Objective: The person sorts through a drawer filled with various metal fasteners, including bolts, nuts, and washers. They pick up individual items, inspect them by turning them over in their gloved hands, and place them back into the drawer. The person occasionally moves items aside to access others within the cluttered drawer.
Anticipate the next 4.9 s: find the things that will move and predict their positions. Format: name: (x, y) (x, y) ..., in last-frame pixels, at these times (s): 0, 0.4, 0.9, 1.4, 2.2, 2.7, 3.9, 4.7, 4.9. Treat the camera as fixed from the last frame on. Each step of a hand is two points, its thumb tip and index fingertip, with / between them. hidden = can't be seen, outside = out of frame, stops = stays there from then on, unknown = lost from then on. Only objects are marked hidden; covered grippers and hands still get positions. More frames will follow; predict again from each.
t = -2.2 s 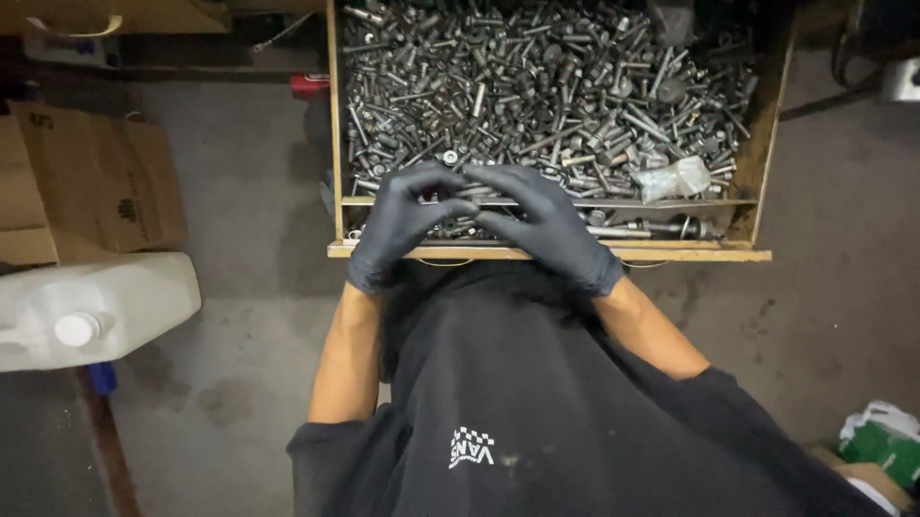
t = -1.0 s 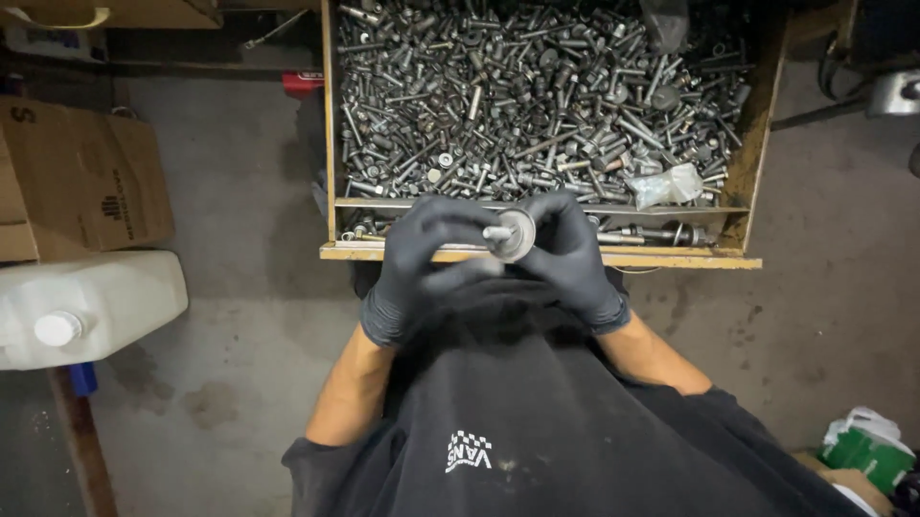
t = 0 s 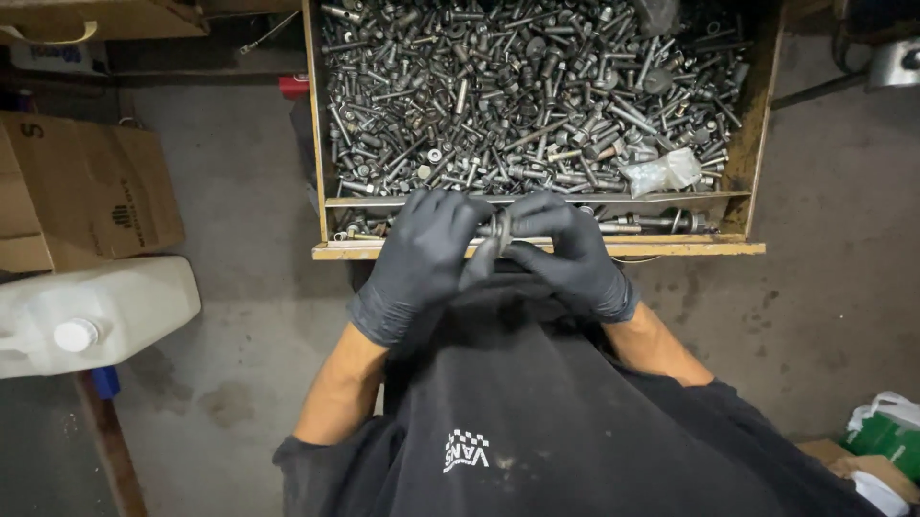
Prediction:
steel bolt: (493, 230) (499, 228) (488, 229) (489, 233) (493, 235) (502, 236) (504, 224) (501, 208) (509, 217)
large steel washer: (505, 231) (509, 230) (499, 229) (506, 235) (506, 236) (512, 236) (519, 221) (519, 207) (520, 218)
small steel washer: (496, 230) (494, 229) (491, 229) (497, 233) hidden hidden (511, 222) (510, 207) (509, 209)
left hand: (498, 237)/(484, 217) (499, 246)/(506, 203) (490, 222)/(485, 214) (495, 251)/(510, 190) (505, 247)/(507, 197) (513, 254)/(504, 219) (515, 240)/(513, 197) (512, 225)/(506, 185) (511, 234)/(514, 193)
right hand: (500, 249)/(510, 228) (502, 243)/(509, 222) (497, 243)/(505, 225) (506, 250)/(517, 226) (505, 257)/(516, 232) (519, 218)/(511, 216) (526, 197)/(516, 212) (534, 200)/(528, 194) (531, 202)/(526, 198)

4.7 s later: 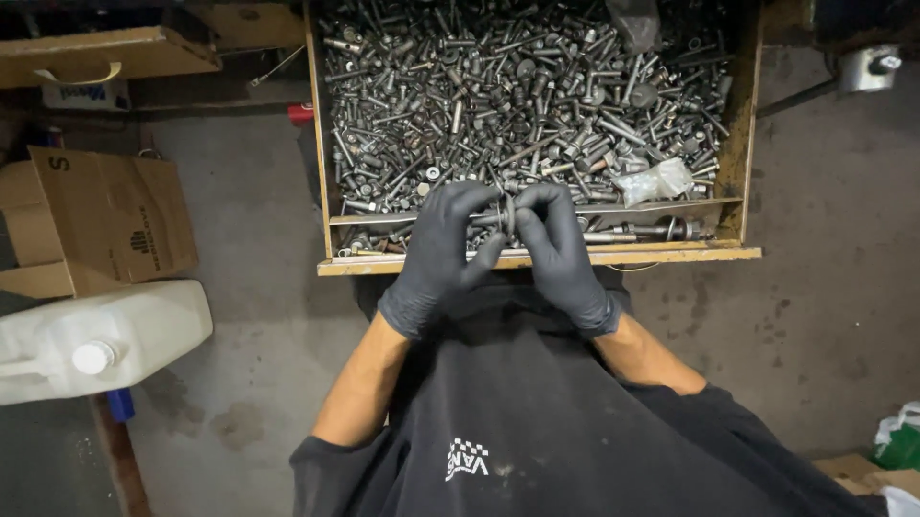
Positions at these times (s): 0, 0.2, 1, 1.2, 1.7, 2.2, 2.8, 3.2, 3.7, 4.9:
large steel washer: (510, 217) (511, 228) (501, 232) (504, 227) (507, 236) (506, 232) (508, 223) (507, 226) (509, 222) (505, 229)
left hand: (504, 234)/(496, 196) (503, 243)/(505, 203) (497, 233)/(495, 192) (505, 250)/(496, 195) (508, 242)/(507, 196) (507, 250)/(495, 223) (505, 240)/(500, 201) (506, 235)/(501, 205) (493, 221)/(490, 188) (508, 241)/(489, 222)
right hand: (524, 209)/(519, 204) (521, 212)/(517, 208) (516, 224)/(514, 220) (519, 221)/(515, 217) (523, 219)/(516, 220) (521, 210)/(504, 217) (523, 208)/(515, 210) stops

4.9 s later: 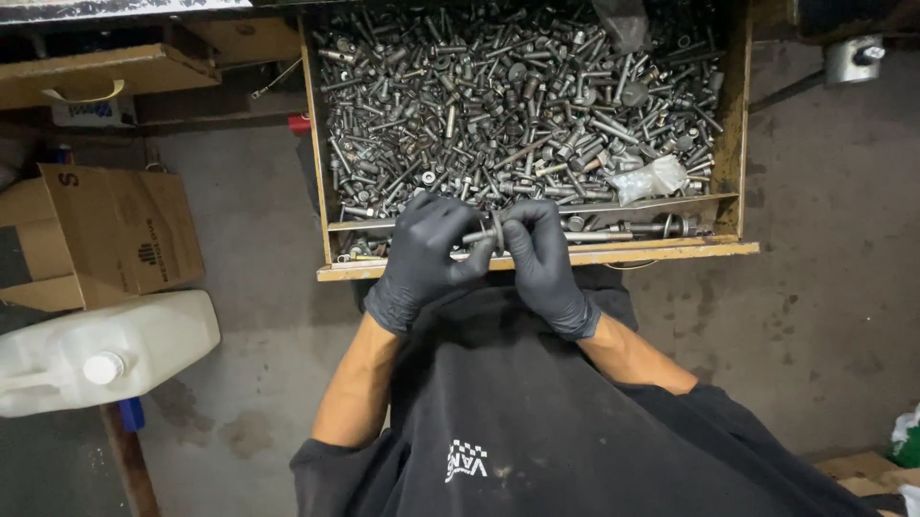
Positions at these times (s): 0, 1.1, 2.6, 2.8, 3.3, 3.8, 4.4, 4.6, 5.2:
steel bolt: (484, 234) (493, 234) (494, 232) (495, 232) (499, 239) (503, 246) (505, 235) stops
large steel washer: (499, 233) (506, 233) (507, 229) (510, 230) (514, 238) (510, 246) (517, 234) (513, 236) (510, 231)
left hand: (501, 244)/(483, 226) (504, 246)/(484, 221) (502, 245)/(493, 216) (508, 250)/(494, 222) (512, 263)/(483, 236) (511, 243)/(497, 233) (515, 255)/(508, 209) (506, 249)/(508, 219) (498, 240)/(495, 187)
right hand: (514, 219)/(508, 218) (517, 218)/(512, 218) (525, 214)/(516, 215) (527, 216)/(518, 217) (530, 222)/(523, 222) (527, 227)/(521, 231) (532, 219)/(525, 219) (524, 220)/(518, 221) (523, 216)/(514, 219)

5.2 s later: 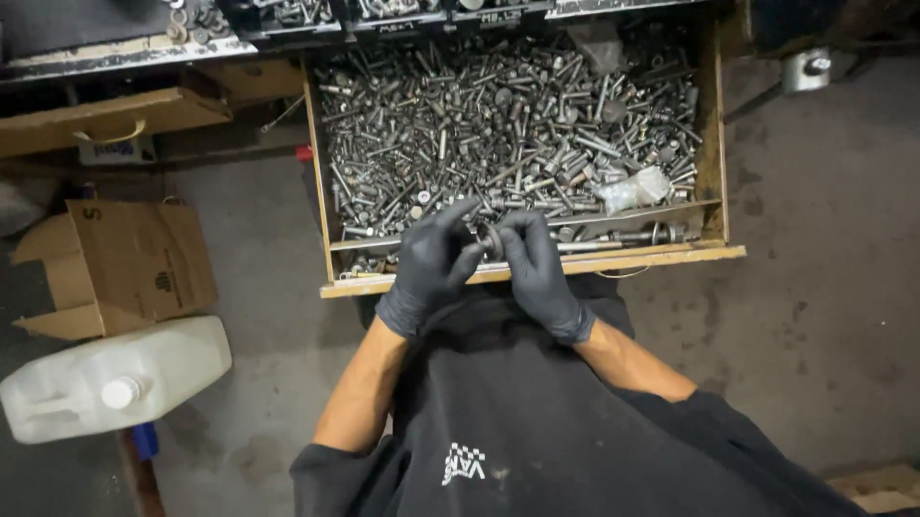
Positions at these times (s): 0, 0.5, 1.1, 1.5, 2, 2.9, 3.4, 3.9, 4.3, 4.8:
steel bolt: (486, 244) (492, 241) (487, 243) (487, 247) (488, 245) (506, 235) stops
large steel washer: (494, 243) (505, 240) (496, 243) (494, 247) (495, 245) (519, 236) stops
small steel washer: (487, 244) (496, 241) hidden hidden hidden (510, 235) (507, 236) (503, 242) (505, 239) (507, 235)
left hand: (483, 252)/(477, 202) (497, 259)/(490, 200) (486, 252)/(489, 204) (484, 251)/(491, 204) (490, 251)/(500, 204) (504, 252)/(501, 191) (503, 248)/(510, 202) (496, 232)/(514, 198) (500, 240)/(514, 196) (505, 239)/(514, 204)
right hand: (506, 228)/(499, 232) (516, 221)/(506, 224) (505, 226)/(499, 229) (507, 227)/(499, 233) (507, 227)/(501, 231) (530, 217)/(522, 225) stops

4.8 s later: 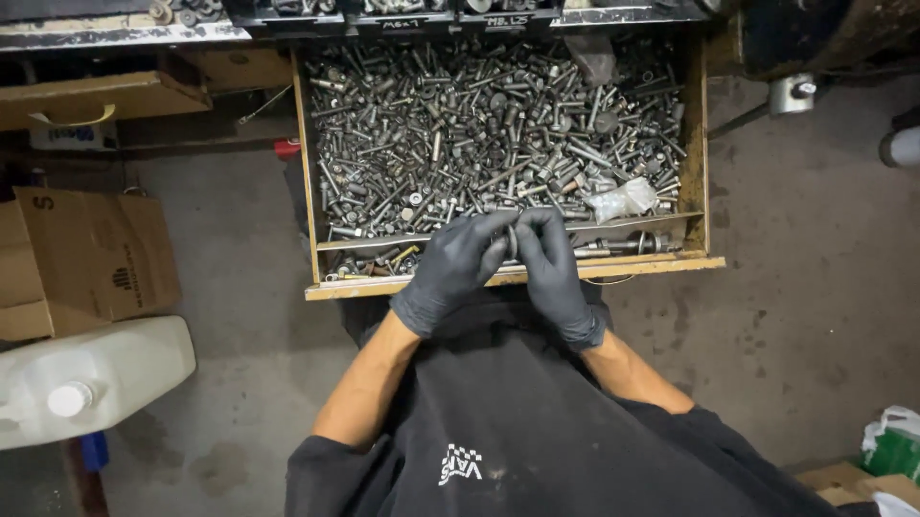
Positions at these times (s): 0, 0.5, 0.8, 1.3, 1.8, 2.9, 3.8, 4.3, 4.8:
left hand: (505, 242)/(515, 207) (505, 242)/(508, 224) (508, 258)/(510, 220) (500, 252)/(512, 215) (496, 242)/(493, 192) (491, 245)/(493, 192) (508, 252)/(511, 202) (505, 254)/(510, 219) (510, 245)/(513, 220)

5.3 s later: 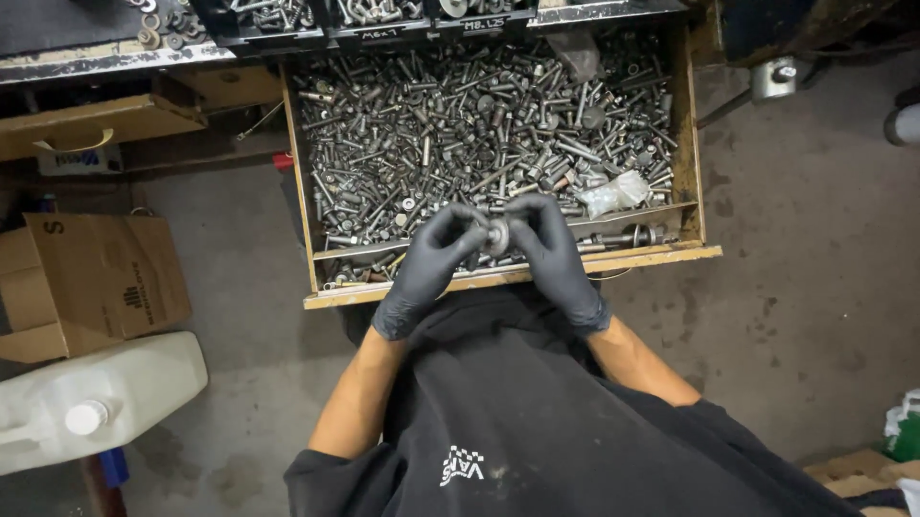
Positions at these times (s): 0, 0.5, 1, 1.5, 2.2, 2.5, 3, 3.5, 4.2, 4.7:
steel bolt: (493, 236) (491, 237) (494, 234) (507, 241) (517, 217) (460, 212) (436, 196) (440, 220) (498, 177) (487, 210)
large steel washer: (497, 237) (497, 238) (500, 236) (513, 239) (516, 218) (461, 214) (439, 194) (447, 220) (166, 10) hidden
small steel washer: (483, 230) (476, 236) (477, 240) (488, 242) (432, 216) (199, 81) hidden hidden hidden hidden
left hand: (486, 230)/(488, 219) (481, 231)/(491, 228) (475, 228)/(492, 228) (484, 233)/(506, 225) (431, 215)/(425, 205) (192, 72)/(183, 78) (434, 231)/(413, 167) (461, 240)/(438, 188) (207, 30)/outside (480, 227)/(476, 198)
right hand: (516, 218)/(514, 205) (498, 237)/(503, 225) (505, 241)/(503, 227) (517, 231)/(499, 226) (517, 205)/(512, 204) (465, 197)/(457, 213) (443, 182)/(444, 179) (460, 213)/(460, 198) (515, 181)/(518, 168) (495, 216)/(520, 204)

